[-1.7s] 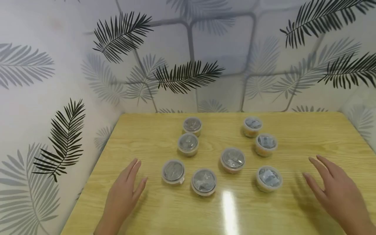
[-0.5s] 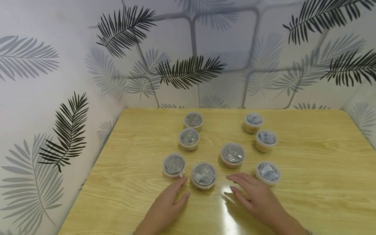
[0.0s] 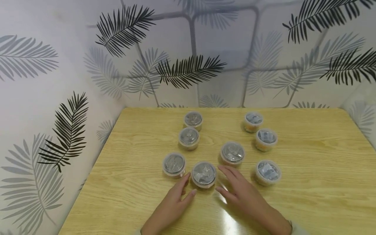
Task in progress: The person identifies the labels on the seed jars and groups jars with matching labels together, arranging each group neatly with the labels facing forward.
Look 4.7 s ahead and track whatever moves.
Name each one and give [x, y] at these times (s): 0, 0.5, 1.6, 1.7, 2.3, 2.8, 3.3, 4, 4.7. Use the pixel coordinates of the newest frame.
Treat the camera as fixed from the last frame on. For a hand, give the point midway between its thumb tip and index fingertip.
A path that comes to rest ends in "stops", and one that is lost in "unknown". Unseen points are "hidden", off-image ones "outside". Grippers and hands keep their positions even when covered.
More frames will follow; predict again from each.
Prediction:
round plastic seed jar with orange label: [204, 176] [205, 175] [209, 173] [209, 172] [207, 173] [208, 177] [208, 176] [210, 182] [209, 177]
left hand: [193, 175] [197, 171] [201, 168] [201, 168] [200, 168] [201, 169] [198, 168] [204, 173] [199, 168]

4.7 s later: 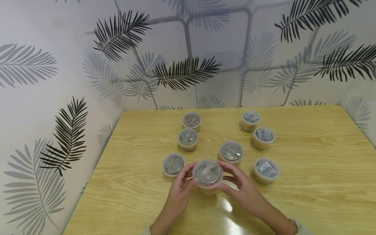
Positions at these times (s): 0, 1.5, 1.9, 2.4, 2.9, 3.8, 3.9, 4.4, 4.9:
round plastic seed jar with orange label: [207, 176] [208, 176] [209, 177] [209, 181] [211, 182] [210, 180] [210, 181] [211, 181] [212, 178]
left hand: [198, 167] [198, 167] [198, 167] [202, 170] stops

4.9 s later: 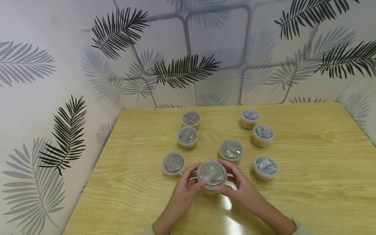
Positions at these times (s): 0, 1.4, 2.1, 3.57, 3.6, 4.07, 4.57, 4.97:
round plastic seed jar with orange label: [211, 176] [280, 147] [314, 148] [356, 145] stops
round plastic seed jar with orange label: [173, 164] [175, 163] [175, 162] [175, 163] [175, 163] [176, 164] [180, 167] [181, 167]
left hand: [203, 168] [179, 158] [178, 158] [178, 158] [178, 158] [179, 159] [186, 161] [185, 161]
right hand: [216, 169] [279, 143] [310, 144] [352, 141] [352, 141] [355, 137] [343, 133] [288, 142]

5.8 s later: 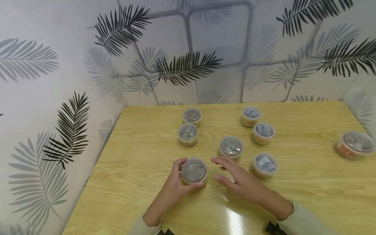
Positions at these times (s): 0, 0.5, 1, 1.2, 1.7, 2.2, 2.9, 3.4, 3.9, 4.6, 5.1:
round plastic seed jar with orange label: [194, 172] [205, 176] [206, 171] [206, 170] [207, 170] [207, 175] [207, 171] [207, 171] [207, 177] [208, 174] [205, 172]
left hand: [194, 166] [203, 171] [200, 167] [198, 166] [198, 163] [202, 167] [197, 162] [200, 165] [204, 169] [199, 165] [194, 162]

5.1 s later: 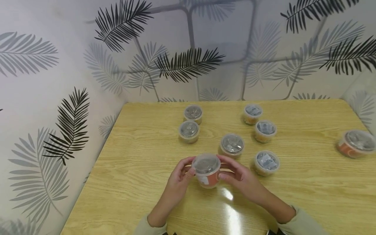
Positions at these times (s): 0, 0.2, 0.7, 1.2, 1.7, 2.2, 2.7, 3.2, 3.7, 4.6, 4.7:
round plastic seed jar with orange label: [207, 170] [206, 169] [207, 171] [207, 176] [208, 171] [212, 168] [216, 169] [220, 171] [250, 154] [314, 143] [315, 145]
left hand: [195, 159] [195, 159] [198, 159] [203, 164] [199, 162] [205, 162] [208, 162] [211, 165] [213, 152] [234, 139] [234, 140]
right hand: [217, 162] [216, 164] [215, 161] [212, 166] [216, 163] [215, 162] [216, 161] [216, 164] [246, 149] [307, 137] [308, 138]

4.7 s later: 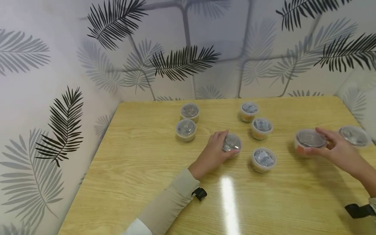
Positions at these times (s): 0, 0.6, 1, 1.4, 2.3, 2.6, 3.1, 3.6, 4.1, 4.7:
round plastic seed jar with orange label: [310, 142] [318, 141] [324, 141] stops
round plastic seed jar with orange label: [231, 144] [229, 147] [228, 147] [228, 147] [228, 153] [227, 156] [227, 159] [226, 157] [231, 153] [230, 155]
left hand: [231, 138] [229, 141] [229, 141] [229, 141] [225, 148] [224, 150] [224, 153] [224, 152] [223, 148] [222, 150]
right hand: [303, 135] [311, 136] [315, 137] [316, 138] [310, 143] [255, 164] [234, 166] [232, 160] [234, 153] [236, 152]

